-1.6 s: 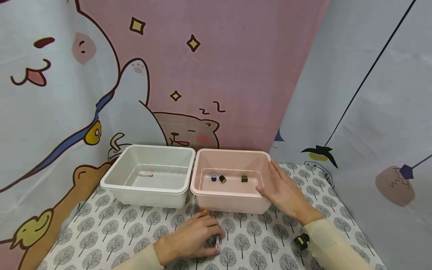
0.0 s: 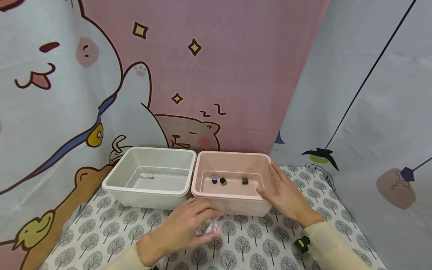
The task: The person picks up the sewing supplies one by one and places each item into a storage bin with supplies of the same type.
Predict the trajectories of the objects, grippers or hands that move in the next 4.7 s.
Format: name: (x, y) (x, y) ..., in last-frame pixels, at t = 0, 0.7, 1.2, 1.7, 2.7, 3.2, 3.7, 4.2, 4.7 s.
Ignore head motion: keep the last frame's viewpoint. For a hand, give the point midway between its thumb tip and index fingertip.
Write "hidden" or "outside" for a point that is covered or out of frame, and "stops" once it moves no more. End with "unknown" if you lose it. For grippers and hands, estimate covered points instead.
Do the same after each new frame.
pink and white sewing clip: (216, 228) (207, 211) (200, 195) (193, 180) (180, 155) (176, 149) (174, 147) (172, 188) (172, 188)
left hand: (226, 226) (215, 207) (209, 195) (201, 179) (187, 155) (185, 149) (182, 147) (183, 148) (186, 152)

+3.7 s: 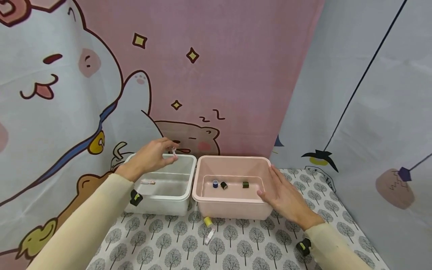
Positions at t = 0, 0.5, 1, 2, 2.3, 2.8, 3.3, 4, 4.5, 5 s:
pink and white sewing clip: (174, 152) (172, 192) stops
left hand: (182, 152) (183, 153) (186, 157) (195, 181) (200, 191) (209, 205) (216, 219) (219, 235) (217, 237) (217, 239)

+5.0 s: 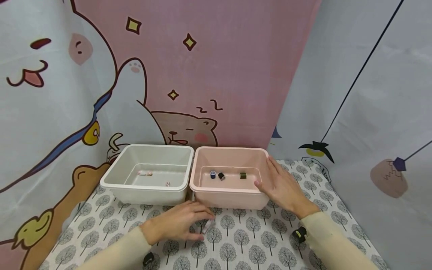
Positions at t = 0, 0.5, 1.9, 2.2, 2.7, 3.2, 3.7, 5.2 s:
white sewing clip: (207, 226) (207, 226) (211, 229) (211, 228) (209, 224) (209, 215) (204, 197) (174, 152)
left hand: (214, 229) (214, 229) (218, 231) (219, 230) (217, 226) (217, 216) (212, 198) (180, 150)

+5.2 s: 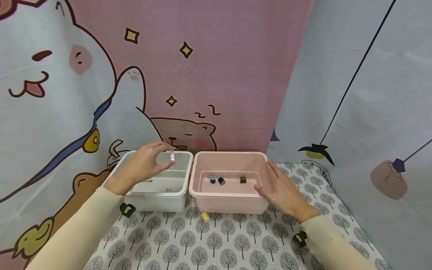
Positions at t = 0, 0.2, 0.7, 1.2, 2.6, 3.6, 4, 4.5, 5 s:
white sewing clip: (172, 157) (169, 153) (166, 151) (174, 184) stops
left hand: (179, 155) (175, 153) (172, 152) (171, 151) (189, 173) (204, 207) (209, 220) (211, 224) (212, 224)

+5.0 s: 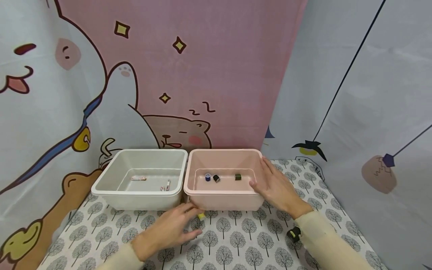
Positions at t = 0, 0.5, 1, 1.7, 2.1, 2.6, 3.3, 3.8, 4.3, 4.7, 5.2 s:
yellow thread spool: (201, 215) (202, 216) (208, 218) (211, 227) (210, 227) (210, 227) (215, 222) (219, 214) (221, 199) (220, 183) (219, 169)
left hand: (207, 222) (208, 222) (212, 224) (217, 231) (217, 231) (218, 230) (222, 224) (225, 215) (227, 201) (227, 187) (227, 172)

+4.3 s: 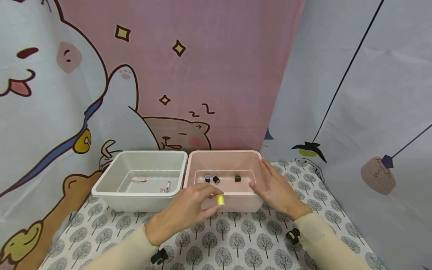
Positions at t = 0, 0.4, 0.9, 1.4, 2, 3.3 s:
yellow thread spool: (220, 200) (219, 185) (218, 170) (218, 160) (220, 149) (226, 179)
left hand: (227, 202) (226, 188) (226, 173) (225, 163) (227, 152) unknown

